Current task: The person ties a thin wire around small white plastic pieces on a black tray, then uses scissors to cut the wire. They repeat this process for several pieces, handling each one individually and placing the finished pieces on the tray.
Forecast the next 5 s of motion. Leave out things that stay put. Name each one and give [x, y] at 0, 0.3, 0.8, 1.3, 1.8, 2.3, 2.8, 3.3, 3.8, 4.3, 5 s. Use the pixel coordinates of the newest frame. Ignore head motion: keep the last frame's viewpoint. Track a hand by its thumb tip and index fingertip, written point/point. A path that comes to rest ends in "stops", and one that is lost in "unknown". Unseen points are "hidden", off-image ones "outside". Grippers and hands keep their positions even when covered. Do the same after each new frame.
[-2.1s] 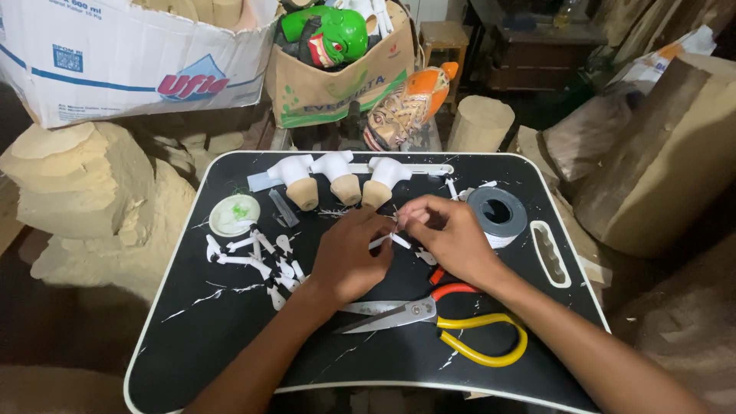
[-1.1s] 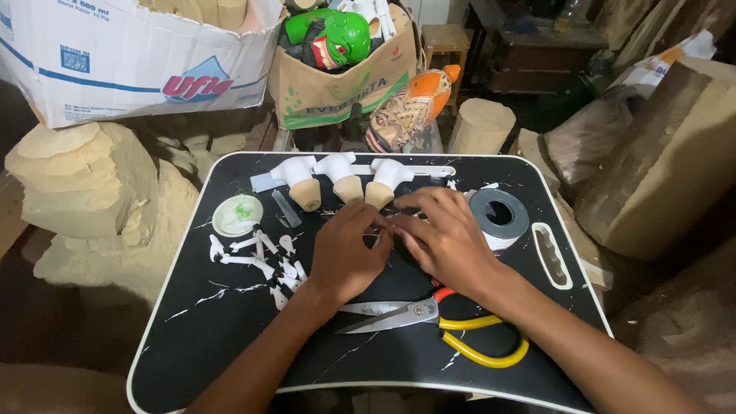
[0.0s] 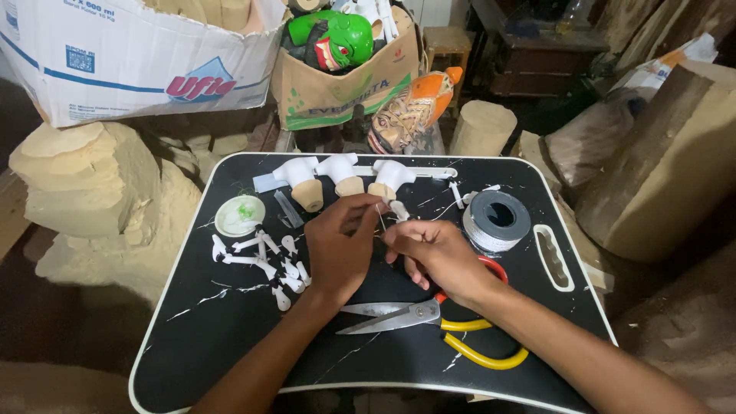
white jointed plastic puppet arm: [397, 210] [395, 208] [392, 240] [383, 249] [395, 256] [394, 248] [378, 241] [386, 238] [393, 239] stops
left hand: [372, 203]/[380, 193] [379, 206]/[385, 194] [394, 231]/[399, 232] [390, 251]/[388, 245] [393, 245]/[395, 247] [385, 233]/[385, 235] [391, 231]/[389, 236] [389, 229]/[387, 235] [386, 227]/[391, 223] [389, 228]/[391, 226] [392, 233]/[384, 239]
right hand: [392, 240]/[381, 241] [395, 236]/[386, 231] [394, 253]/[389, 251] [399, 265]/[397, 272] [397, 244]/[398, 252] [397, 242]/[392, 241] [397, 244]/[393, 244] [399, 237]/[394, 238] stops

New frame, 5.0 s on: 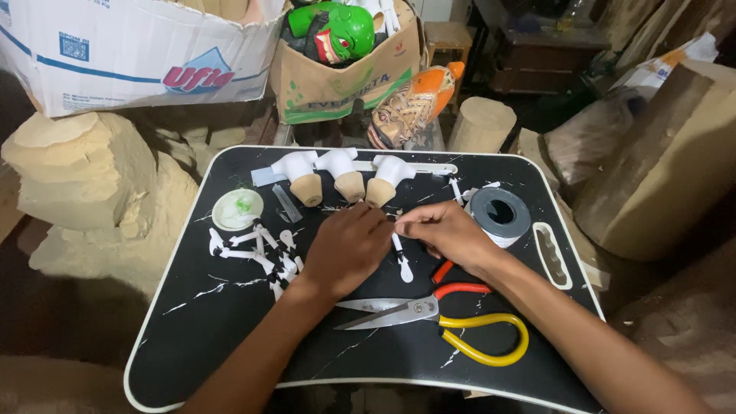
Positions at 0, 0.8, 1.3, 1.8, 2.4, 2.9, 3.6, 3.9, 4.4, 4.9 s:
left hand: [393, 228]/[384, 234] [388, 225]/[385, 239] [387, 227]/[387, 228] [387, 223]/[387, 225] [386, 222]/[386, 223] [387, 219]/[384, 224] [388, 231]/[389, 227] [389, 226]/[391, 225] [389, 230]/[395, 205] [383, 222]/[396, 207]

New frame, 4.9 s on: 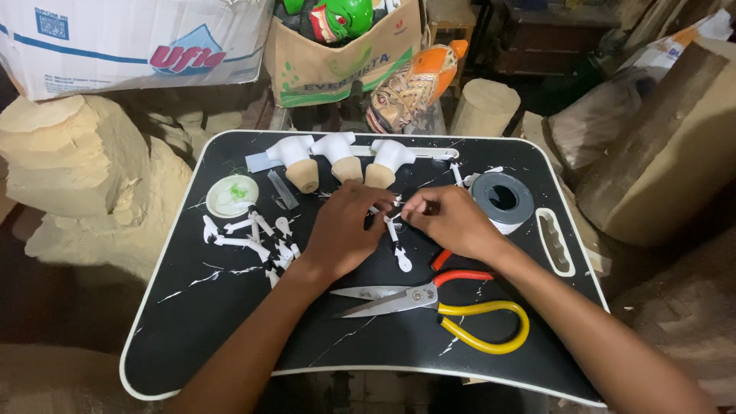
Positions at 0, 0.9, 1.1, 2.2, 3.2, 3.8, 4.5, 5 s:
left hand: [382, 210]/[395, 194] [385, 218]/[398, 206] [385, 216]/[397, 206] [387, 219]/[398, 207] [385, 222]/[395, 212] [387, 216]/[396, 201] [391, 222]/[399, 204] [382, 213]/[384, 209]
right hand: [413, 217]/[405, 213] [412, 217]/[405, 213] [411, 216]/[405, 213] [410, 217]/[404, 214] [409, 215]/[406, 212] [409, 215]/[405, 212] [412, 205]/[404, 205] [414, 200]/[408, 197]

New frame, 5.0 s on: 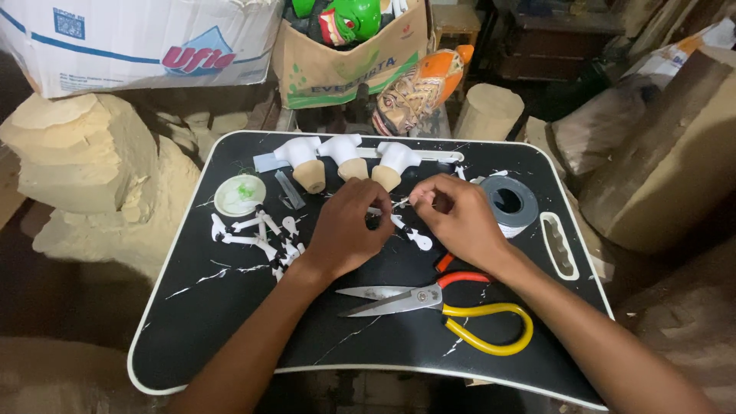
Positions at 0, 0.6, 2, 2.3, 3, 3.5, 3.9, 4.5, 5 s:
white jointed plastic puppet arm: [394, 220] [391, 212] [368, 181] [361, 179] [363, 182] [368, 183] [378, 179] stops
scissors with red and yellow handles: [424, 297] [424, 297] [435, 287] [449, 268] [454, 209] [448, 211] [441, 218] [428, 218] [426, 220]
left hand: [388, 214]/[390, 210] [381, 203]/[400, 197] [358, 181]/[371, 164] [350, 176]/[360, 159] [349, 179]/[361, 155] [364, 186]/[374, 158] [361, 188]/[374, 162] [365, 193]/[381, 167] [365, 193]/[381, 161]
right hand: [419, 201]/[414, 198] [422, 194]/[421, 196] [472, 310]/[445, 258] [503, 293]/[471, 247] [459, 250]/[477, 206] [450, 247]/[467, 218] [440, 254]/[460, 227] [426, 254]/[450, 231] [448, 251]/[442, 211]

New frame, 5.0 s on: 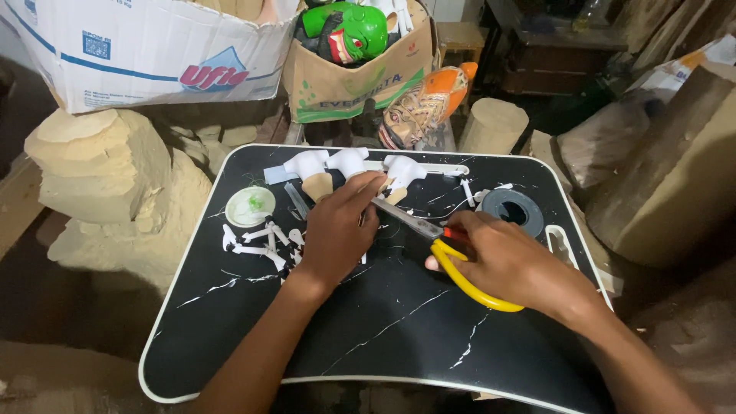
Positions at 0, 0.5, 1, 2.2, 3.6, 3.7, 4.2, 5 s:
white jointed plastic puppet arm: [385, 191] [392, 192] [398, 193] [397, 191] [390, 215] [389, 221] [367, 228] [325, 284]
scissors with red and yellow handles: [429, 230] [431, 231] [430, 231] [437, 225] [430, 274] stops
left hand: [370, 204]/[385, 173] [374, 205]/[395, 174] [377, 209]/[398, 178] [370, 205]/[389, 166] [376, 215]/[392, 187] [377, 216]/[393, 193] [363, 217]/[381, 193] [335, 232]/[337, 233]
right hand: [450, 261]/[444, 222] [454, 262]/[449, 225] [452, 264]/[446, 223] [459, 261]/[457, 220] [454, 279]/[451, 250] [452, 280]/[452, 247] [443, 256]/[451, 228] [451, 243]/[455, 223]

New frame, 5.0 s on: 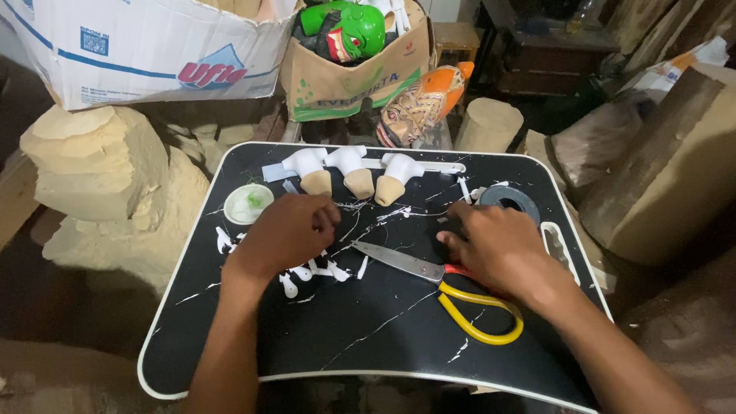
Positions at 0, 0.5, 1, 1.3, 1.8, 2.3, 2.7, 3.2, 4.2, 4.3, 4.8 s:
white jointed plastic puppet arm: [465, 190] [463, 190] [452, 191] [446, 192] [437, 193] [435, 194] [434, 177] [401, 209] [408, 206] [409, 207] [404, 213]
left hand: [334, 227]/[336, 229] [375, 224]/[378, 223] [379, 228]/[382, 223] [379, 228]/[383, 223] [381, 228]/[382, 225] [389, 232]/[384, 236] [392, 222]/[394, 217] [392, 211]/[401, 198] [398, 212]/[409, 203] [396, 211]/[408, 201] [402, 215]/[405, 208]
right hand: [448, 238]/[452, 218] [463, 207]/[467, 198] [455, 205]/[456, 194] [457, 201]/[459, 185] [447, 204]/[446, 187] [446, 207]/[435, 184] [451, 189]/[439, 170] [411, 213]/[404, 206] [411, 215]/[402, 200] [414, 210]/[405, 199] [415, 214]/[409, 214]

